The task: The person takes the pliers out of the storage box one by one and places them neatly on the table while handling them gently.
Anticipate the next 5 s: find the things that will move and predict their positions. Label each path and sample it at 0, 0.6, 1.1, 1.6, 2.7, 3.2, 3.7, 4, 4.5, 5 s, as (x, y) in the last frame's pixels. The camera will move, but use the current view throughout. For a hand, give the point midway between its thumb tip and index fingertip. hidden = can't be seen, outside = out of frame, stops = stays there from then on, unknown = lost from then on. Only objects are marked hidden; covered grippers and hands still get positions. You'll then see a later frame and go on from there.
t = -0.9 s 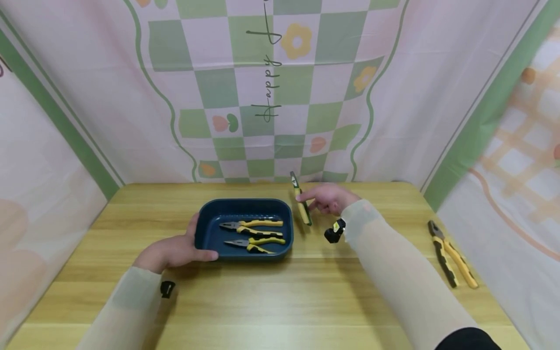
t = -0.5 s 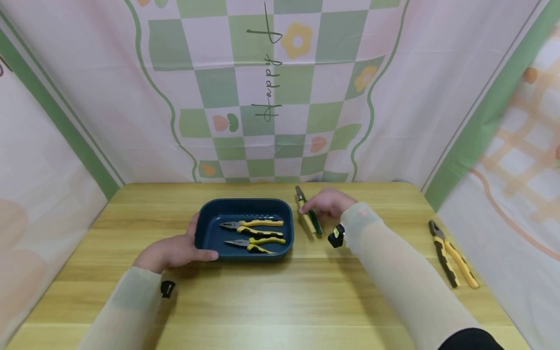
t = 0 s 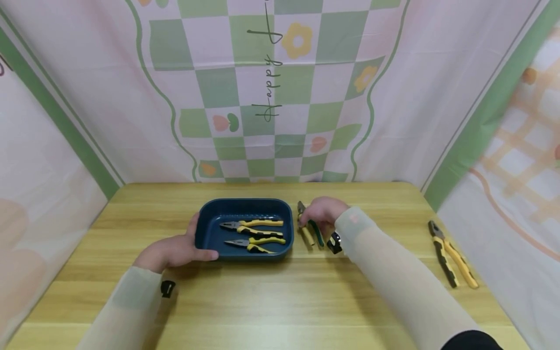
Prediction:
green and yellow combination pliers: (308, 224) (307, 228) (307, 229) (315, 233) (370, 236) (390, 242) (413, 248) (423, 252) (427, 254) (428, 255)
right hand: (316, 225) (316, 228) (317, 237) (323, 241) (374, 242) (395, 244) (417, 250) (426, 252) (431, 255) (430, 255)

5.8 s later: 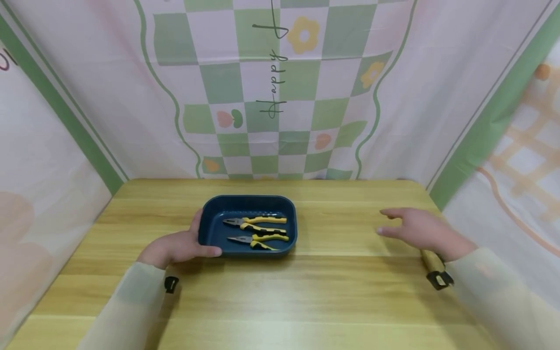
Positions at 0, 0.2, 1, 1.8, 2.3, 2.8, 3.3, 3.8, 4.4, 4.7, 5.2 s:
right hand: (390, 220) (370, 208) (284, 195) (264, 209) (263, 222) (262, 229) (263, 226) (264, 232) (269, 229) (273, 230) (277, 229)

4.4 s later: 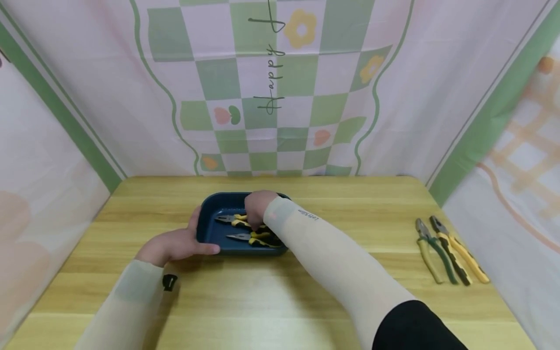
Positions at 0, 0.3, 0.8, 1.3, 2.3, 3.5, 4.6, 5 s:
right hand: (267, 226) (272, 227) (275, 226) (272, 225) (271, 228) (269, 229) (271, 219) (274, 216)

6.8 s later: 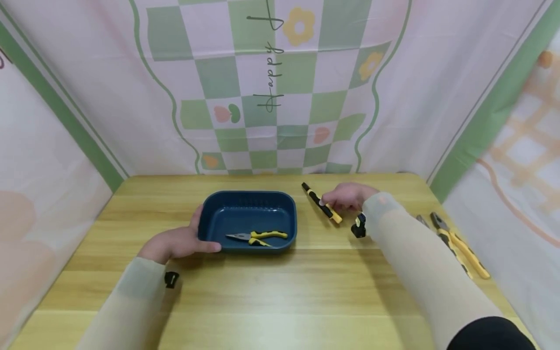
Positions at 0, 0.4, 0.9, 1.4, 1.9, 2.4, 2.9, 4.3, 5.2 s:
black and yellow combination pliers: (321, 203) (322, 210) (325, 216) (322, 214) (328, 220) (349, 230) (372, 233) (419, 248) (419, 249)
right hand: (336, 207) (336, 216) (337, 227) (331, 219) (334, 229) (352, 239) (373, 242) (416, 256) (417, 257)

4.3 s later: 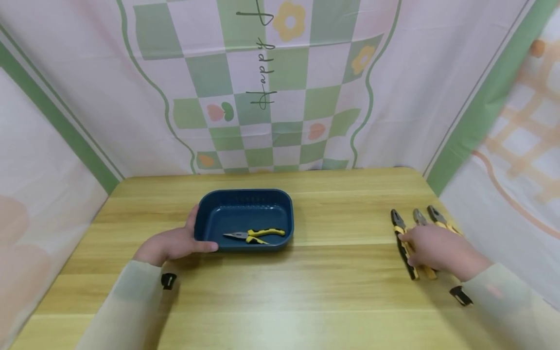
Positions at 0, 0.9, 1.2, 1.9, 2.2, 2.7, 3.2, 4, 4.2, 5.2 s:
black and yellow combination pliers: (409, 243) (409, 244) (394, 231) stops
yellow and black needle-nose pliers: (254, 235) (254, 235) (254, 235) (254, 235) (254, 235) (254, 235) (254, 235) (255, 232) (257, 228) (246, 221)
right hand: (414, 250) (414, 251) (400, 238) (345, 208) (306, 209) (282, 225) (281, 228) (279, 227) (280, 220) (256, 223)

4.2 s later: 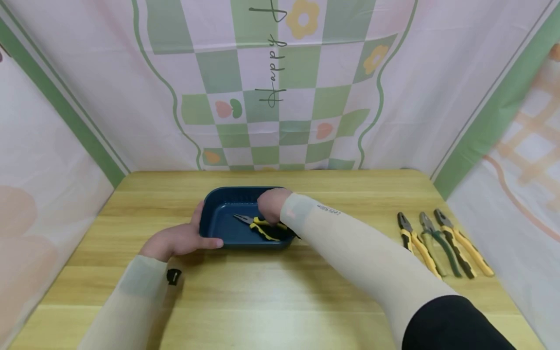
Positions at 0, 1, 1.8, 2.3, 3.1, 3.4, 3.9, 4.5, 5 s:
yellow and black needle-nose pliers: (262, 227) (251, 219) (247, 214) (249, 214) (258, 205) (267, 195) (275, 189) (298, 179) (323, 187)
right hand: (285, 219) (261, 221) (272, 222) (267, 221) (282, 216) (286, 211) (292, 201) (316, 193) (336, 196)

